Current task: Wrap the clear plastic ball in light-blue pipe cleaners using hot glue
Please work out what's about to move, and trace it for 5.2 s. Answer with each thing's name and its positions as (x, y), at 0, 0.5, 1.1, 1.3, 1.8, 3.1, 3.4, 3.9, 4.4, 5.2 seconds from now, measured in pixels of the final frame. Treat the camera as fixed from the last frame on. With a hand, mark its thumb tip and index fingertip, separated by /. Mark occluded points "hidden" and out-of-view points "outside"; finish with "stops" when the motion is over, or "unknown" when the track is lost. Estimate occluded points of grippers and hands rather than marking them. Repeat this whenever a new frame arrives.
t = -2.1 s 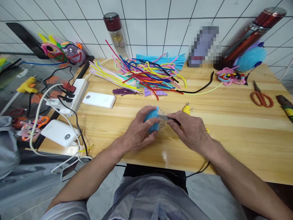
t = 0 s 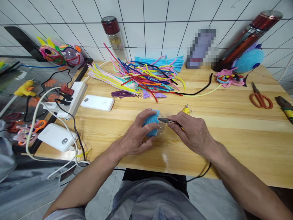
small black thread snips: (170, 122) (171, 120) (170, 122) (171, 122) (171, 122) (188, 103) (205, 109) (209, 113) stops
left hand: (152, 136)/(161, 127) (151, 136)/(160, 127) (153, 136)/(161, 127) (152, 136)/(161, 127) (152, 136)/(161, 124) (153, 133)/(158, 120) (151, 130)/(156, 118) (152, 125)/(154, 111) stops
right hand: (170, 123)/(167, 119) (170, 122)/(167, 120) (169, 123)/(166, 120) (169, 123)/(167, 120) (169, 123)/(166, 119) (187, 105)/(184, 103) (204, 109)/(205, 111) (156, 132)/(154, 110) (154, 130)/(154, 108) (154, 132)/(153, 115)

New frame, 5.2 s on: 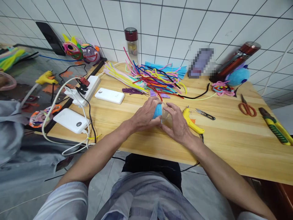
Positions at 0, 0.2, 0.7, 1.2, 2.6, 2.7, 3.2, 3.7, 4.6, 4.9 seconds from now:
small black thread snips: (206, 114) (206, 114) (206, 114) (206, 114) (206, 114) (206, 114) (206, 114) (205, 114) (221, 113) (221, 113)
red-handled scissors: (246, 107) (246, 107) (246, 107) (246, 107) (250, 118) (250, 118) (277, 137) (232, 135) stops

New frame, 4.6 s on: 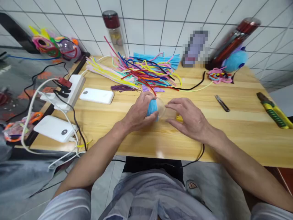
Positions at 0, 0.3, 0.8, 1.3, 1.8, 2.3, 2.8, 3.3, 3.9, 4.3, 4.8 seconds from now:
right hand: (168, 119)/(165, 108) (159, 118)/(154, 106) (160, 117)/(155, 106) (160, 118)/(155, 107) (160, 117)/(155, 107) (160, 116)/(155, 108) (160, 118)/(156, 104) (162, 117)/(154, 111) (160, 119)/(160, 101) (165, 113)/(166, 107) (182, 97)/(181, 107)

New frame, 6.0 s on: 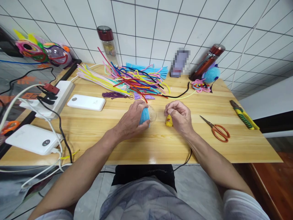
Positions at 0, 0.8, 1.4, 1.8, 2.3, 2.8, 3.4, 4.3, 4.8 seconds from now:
right hand: (167, 110)/(168, 110) (167, 111)/(167, 110) (166, 111)/(167, 111) (165, 110)/(166, 110) (154, 118)/(155, 111) (150, 123)/(145, 113) stops

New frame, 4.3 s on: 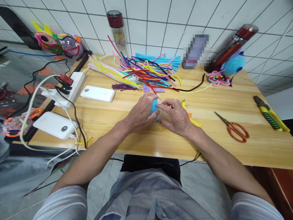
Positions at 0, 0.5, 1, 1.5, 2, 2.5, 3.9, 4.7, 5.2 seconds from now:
left hand: (157, 111)/(159, 99) (157, 112)/(159, 99) (158, 112)/(158, 101) (159, 113)/(159, 102) (158, 113)/(159, 102) (158, 112)/(158, 100) (158, 115)/(162, 96) (159, 110)/(161, 96) (161, 123)/(162, 94)
right hand: (159, 116)/(155, 106) (159, 116)/(155, 107) (159, 117)/(155, 107) (159, 117)/(155, 106) (158, 120)/(155, 106) (179, 103)/(181, 90) (155, 125)/(155, 102) (154, 122)/(157, 97) (154, 121)/(157, 97)

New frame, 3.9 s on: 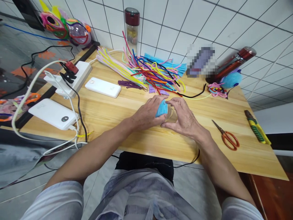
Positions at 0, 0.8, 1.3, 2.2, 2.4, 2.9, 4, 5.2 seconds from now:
left hand: (165, 116)/(170, 99) (167, 112)/(169, 98) (166, 125)/(169, 97) (164, 122)/(171, 97) (164, 118)/(169, 96) (163, 118)/(162, 95) (164, 121)/(166, 99) (166, 121)/(165, 99)
right hand: (160, 125)/(163, 104) (158, 122)/(165, 99) (158, 122)/(165, 99) (160, 120)/(166, 97) (159, 120)/(166, 98) (159, 121)/(164, 101) (162, 122)/(165, 108) (170, 116)/(169, 111)

